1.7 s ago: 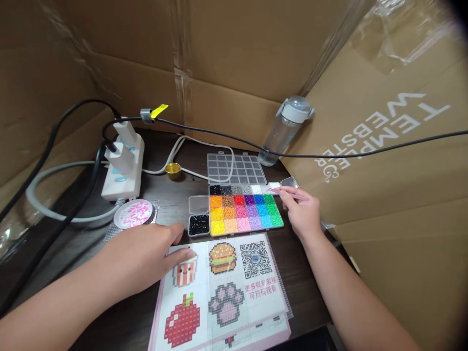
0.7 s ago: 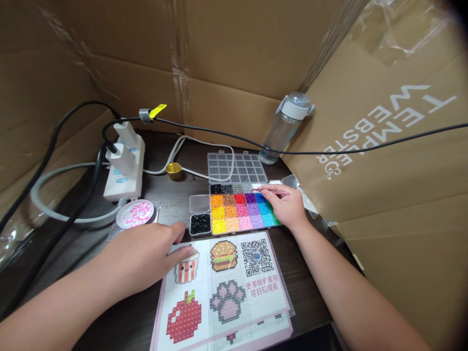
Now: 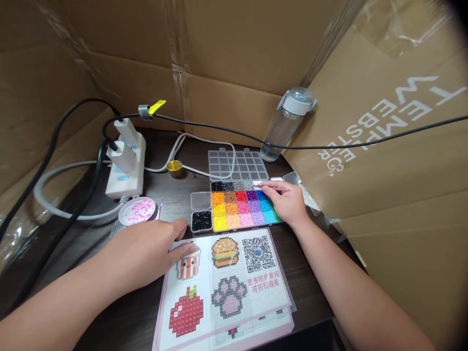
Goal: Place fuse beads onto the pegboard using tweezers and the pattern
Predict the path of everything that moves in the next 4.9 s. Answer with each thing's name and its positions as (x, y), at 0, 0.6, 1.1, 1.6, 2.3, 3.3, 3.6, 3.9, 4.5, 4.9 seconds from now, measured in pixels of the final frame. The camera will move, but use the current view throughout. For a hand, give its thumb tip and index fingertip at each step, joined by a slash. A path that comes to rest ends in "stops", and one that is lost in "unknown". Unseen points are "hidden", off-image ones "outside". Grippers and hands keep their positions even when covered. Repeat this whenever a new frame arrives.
pink tweezers: (269, 188) (272, 187) (295, 235) (287, 247) stops
right hand: (262, 186)/(259, 186) (265, 185)/(262, 185) (286, 234)/(282, 234) (275, 250)/(269, 249) stops

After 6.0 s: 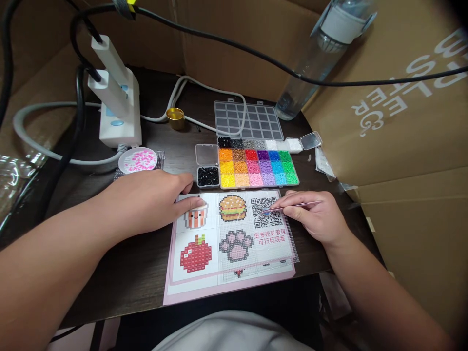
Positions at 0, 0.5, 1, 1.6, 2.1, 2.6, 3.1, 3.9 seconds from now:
pink tweezers: (296, 204) (296, 204) (295, 204) (318, 175) (338, 136) (326, 146) (323, 147) (327, 150)
right hand: (281, 208)/(275, 207) (283, 207)/(278, 206) (281, 208)/(275, 207) (315, 173)/(307, 167) (333, 127)/(332, 127) (311, 142)/(313, 137) (305, 144)/(309, 141) (310, 142)/(313, 141)

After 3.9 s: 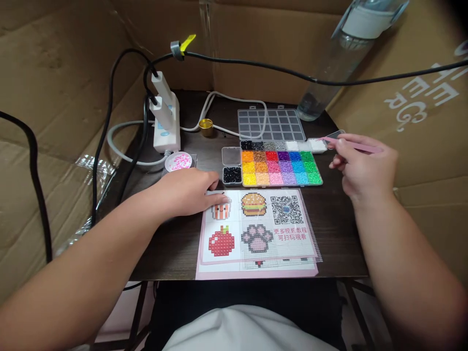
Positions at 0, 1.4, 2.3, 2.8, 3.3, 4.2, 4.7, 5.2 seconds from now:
pink tweezers: (354, 145) (352, 140) (347, 136) (345, 138) (347, 144) (355, 147) (353, 147) (354, 140)
right hand: (334, 139)/(337, 137) (362, 132)/(350, 135) (354, 142)/(362, 142) (355, 144)/(360, 140) (358, 146)/(361, 138) (368, 148)/(369, 138) (367, 146)/(363, 136) (367, 136)/(358, 138)

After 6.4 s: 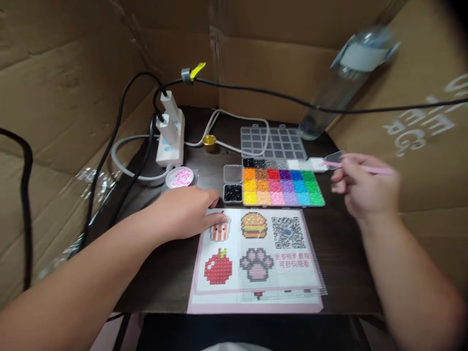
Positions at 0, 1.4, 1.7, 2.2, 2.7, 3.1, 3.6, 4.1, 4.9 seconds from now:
pink tweezers: (360, 167) (306, 161) (302, 163) (301, 162) (300, 163) (301, 163) (323, 158) (343, 221) (325, 239)
right hand: (341, 161)/(341, 161) (296, 160)/(293, 160) (294, 162)/(292, 162) (294, 161)/(292, 161) (294, 162)/(293, 161) (294, 161)/(293, 161) (310, 156)/(307, 157) (328, 218)/(321, 212) (306, 237)/(299, 233)

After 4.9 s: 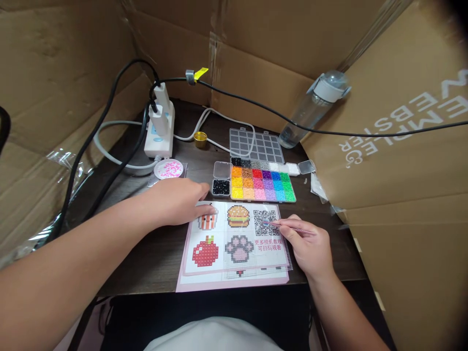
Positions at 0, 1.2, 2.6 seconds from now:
pink tweezers: (294, 227) (294, 228) (280, 225)
right hand: (280, 227)/(275, 223) (280, 228)/(276, 224) (276, 242)/(266, 233)

